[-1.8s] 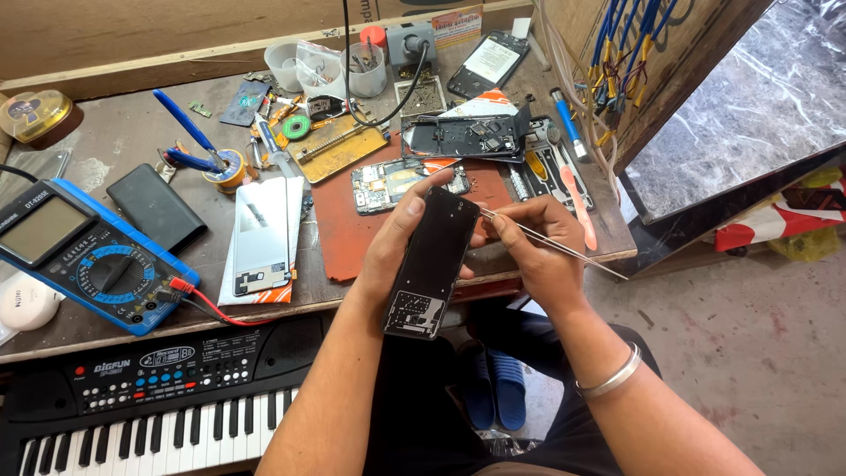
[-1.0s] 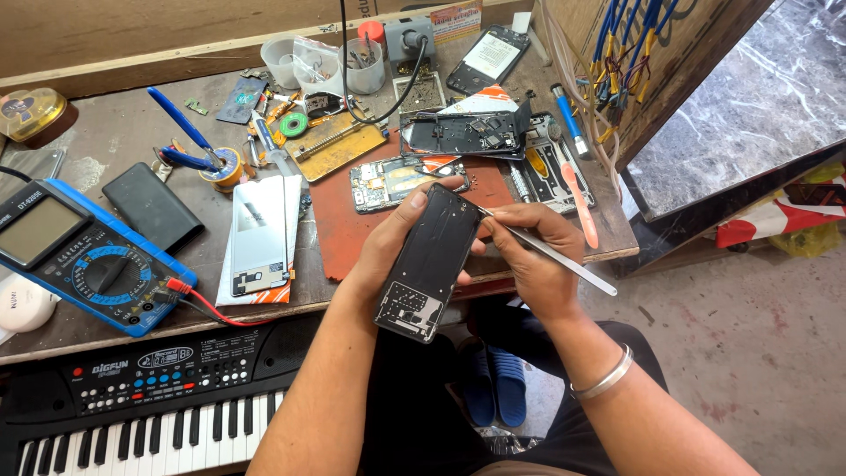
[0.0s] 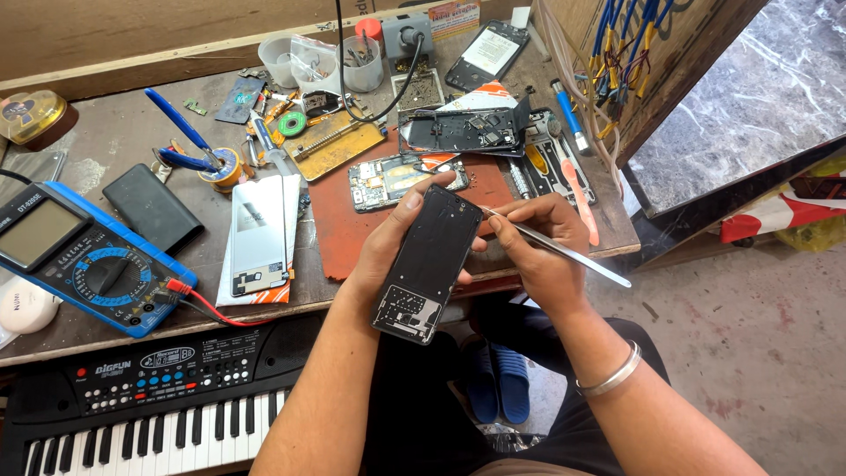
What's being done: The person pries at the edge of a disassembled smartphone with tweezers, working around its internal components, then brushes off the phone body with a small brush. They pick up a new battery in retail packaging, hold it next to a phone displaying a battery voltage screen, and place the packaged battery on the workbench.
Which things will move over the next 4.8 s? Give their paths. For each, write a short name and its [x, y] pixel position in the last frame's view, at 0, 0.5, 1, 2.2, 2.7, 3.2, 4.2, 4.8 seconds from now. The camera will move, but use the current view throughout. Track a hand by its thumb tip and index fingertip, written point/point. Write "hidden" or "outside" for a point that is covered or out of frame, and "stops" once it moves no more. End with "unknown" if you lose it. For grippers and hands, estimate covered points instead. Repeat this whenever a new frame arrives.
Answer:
black smartphone body frame: [427, 263] [437, 262] [426, 259] [429, 257] [429, 180] [460, 220] [442, 213] [438, 216]
silver metal tweezers: [556, 247] [552, 248] [570, 238] [547, 208] [562, 223] [535, 233] [574, 274] [554, 267]
left hand: [414, 191]/[455, 173] [423, 197]/[450, 173] [410, 186]/[447, 171] [404, 177]/[475, 173] [426, 207]/[439, 186] [457, 230]/[469, 211] [455, 224]/[450, 204] [452, 226]/[452, 210]
right hand: [500, 222]/[516, 217] [494, 217]/[507, 218] [508, 213]/[527, 205] [469, 189]/[497, 175] [503, 191]/[526, 174] [483, 188]/[513, 205] [515, 249]/[521, 243] [501, 241]/[511, 239]

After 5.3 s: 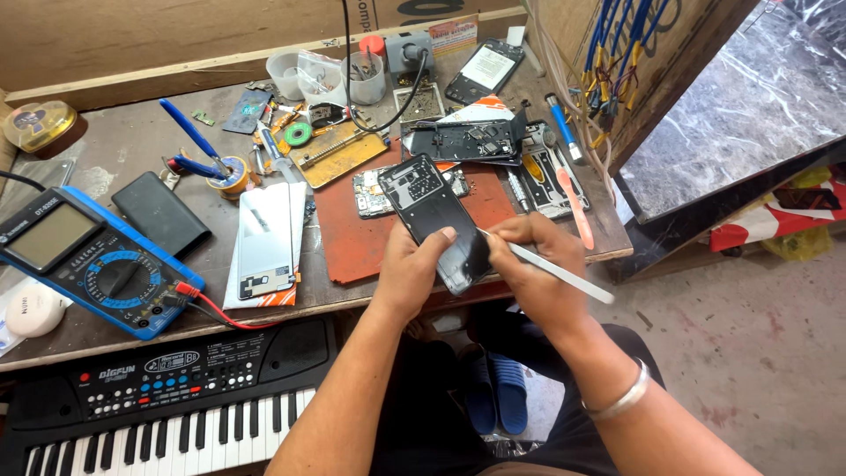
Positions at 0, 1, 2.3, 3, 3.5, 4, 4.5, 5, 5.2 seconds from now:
silver metal tweezers: [547, 266] [560, 270] [559, 304] [582, 282] [552, 276] [553, 273] [552, 273] [536, 266] [555, 275]
right hand: [491, 241]/[500, 236] [498, 248]/[504, 249] [502, 267]/[512, 254] [544, 218]/[525, 227] [501, 254]/[503, 240] [501, 249]/[504, 242] [498, 250]/[502, 243] [484, 240]/[488, 235] [492, 251]/[499, 248]

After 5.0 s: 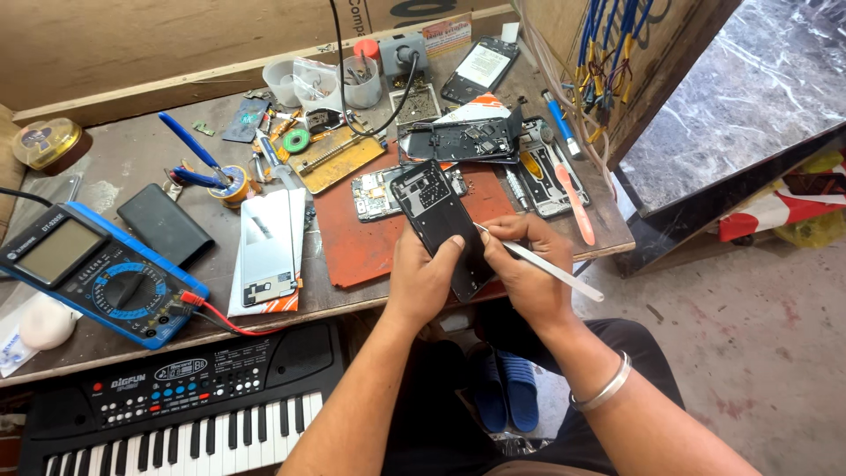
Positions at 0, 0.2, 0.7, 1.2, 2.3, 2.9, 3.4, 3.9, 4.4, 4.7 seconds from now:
silver metal tweezers: [539, 263] [558, 272] [599, 253] [551, 251] [552, 258] [545, 268] [553, 275] [587, 205] [592, 254] [618, 264]
left hand: [455, 236]/[454, 221] [449, 230]/[447, 219] [439, 229]/[444, 223] [442, 231]/[440, 222] [444, 234]/[444, 225] [446, 236]/[446, 225] [439, 232]/[440, 222] [435, 235]/[441, 216] [431, 227]/[435, 210] [430, 227]/[433, 209]
right hand: [486, 239]/[490, 234] [494, 249]/[501, 247] [526, 246]/[535, 247] [487, 237]/[493, 231] [486, 243]/[492, 239] [483, 244]/[490, 242] [485, 248]/[491, 246] [523, 183]/[536, 177] [564, 219]/[526, 232] [586, 222]/[539, 232]

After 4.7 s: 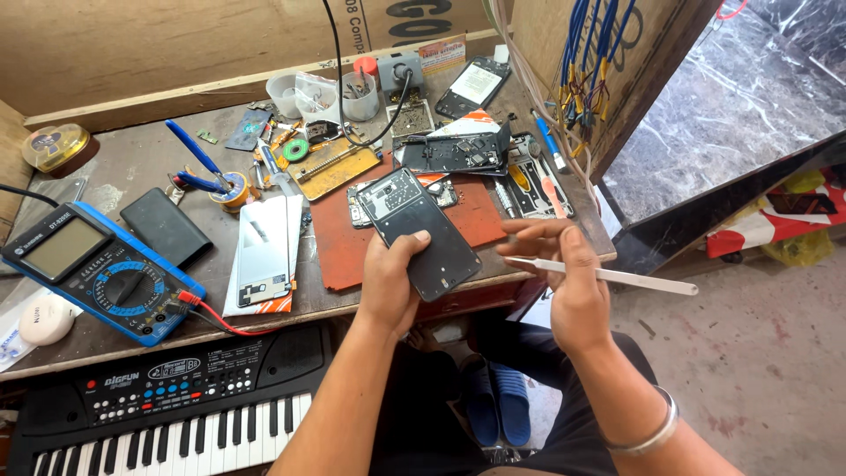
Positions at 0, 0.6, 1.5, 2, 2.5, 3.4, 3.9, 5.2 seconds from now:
black smartphone body frame: [419, 234] [472, 337] [479, 351] [474, 338] [484, 353] [483, 362] [438, 265] [368, 235]
silver metal tweezers: [601, 274] [664, 418] [683, 237] [631, 271] [605, 253] [558, 246] [568, 256] [491, 270]
left hand: [422, 236]/[426, 218] [478, 375]/[488, 284] [489, 364]/[492, 322] [485, 357]/[491, 316] [492, 376]/[500, 347] [489, 379]/[501, 337] [457, 346]/[437, 279] [395, 247]/[387, 244]
right hand: [571, 233]/[527, 241] [654, 408]/[611, 370] [562, 223]/[574, 213] [542, 264]/[534, 230] [524, 264]/[504, 252] [513, 262]/[492, 275] [530, 250]/[523, 258] [452, 257]/[456, 250]

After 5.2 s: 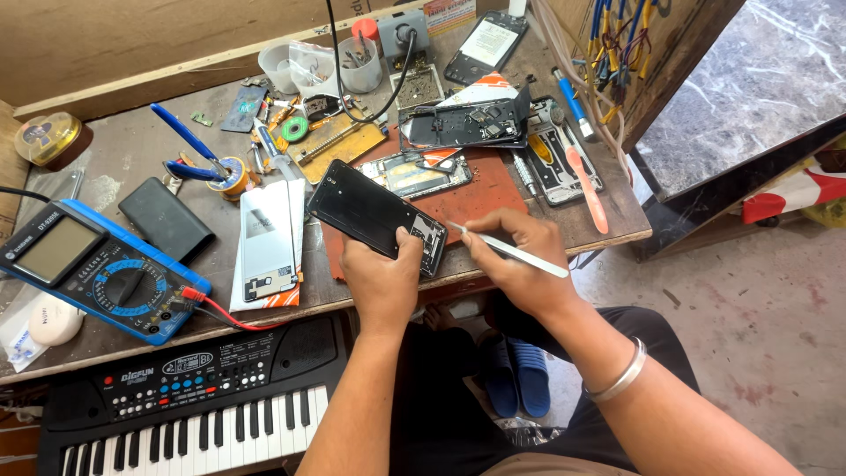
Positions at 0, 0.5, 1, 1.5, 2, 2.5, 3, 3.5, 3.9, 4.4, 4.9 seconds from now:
silver metal tweezers: [509, 250] [507, 258] [511, 263] [504, 261] [511, 268] [511, 268] [508, 278] [507, 285] [506, 281] [493, 320] [512, 294]
right hand: [468, 237]/[471, 229] [470, 242]/[472, 230] [468, 250]/[471, 240] [468, 245]/[470, 234] [465, 251]/[476, 249] [474, 252]/[480, 245] [467, 262]/[477, 258] [463, 272]/[475, 267] [465, 267]/[473, 262] [454, 293]/[467, 294] [465, 272]/[475, 264]

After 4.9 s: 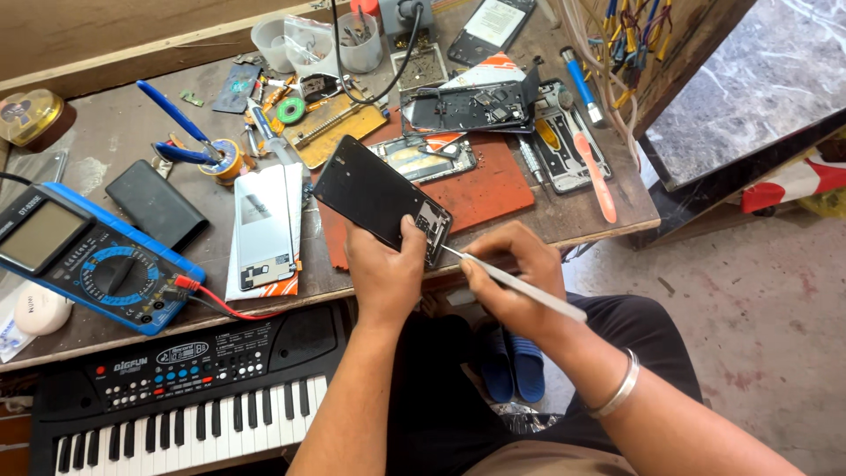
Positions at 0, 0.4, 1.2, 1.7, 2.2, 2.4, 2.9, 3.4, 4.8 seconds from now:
black smartphone body frame: [382, 200] [380, 200] [382, 198] [382, 197] [381, 199] [382, 198] [359, 202] [384, 203] [396, 226]
silver metal tweezers: [514, 283] [517, 256] [505, 286] [498, 297] [502, 290] [504, 289] [515, 287] [515, 278] [518, 247]
left hand: [411, 216]/[393, 204] [409, 213]/[388, 202] [411, 215]/[390, 201] [410, 216]/[388, 203] [408, 215]/[390, 202] [410, 216]/[390, 203] [391, 214]/[367, 199] [425, 246]/[378, 176] [446, 249]/[353, 178]
right hand: [467, 260]/[476, 252] [462, 251]/[466, 243] [456, 273]/[459, 263] [453, 283]/[456, 272] [455, 281]/[458, 272] [455, 281]/[458, 270] [465, 269]/[472, 260] [467, 260]/[473, 248] [471, 236]/[474, 232]

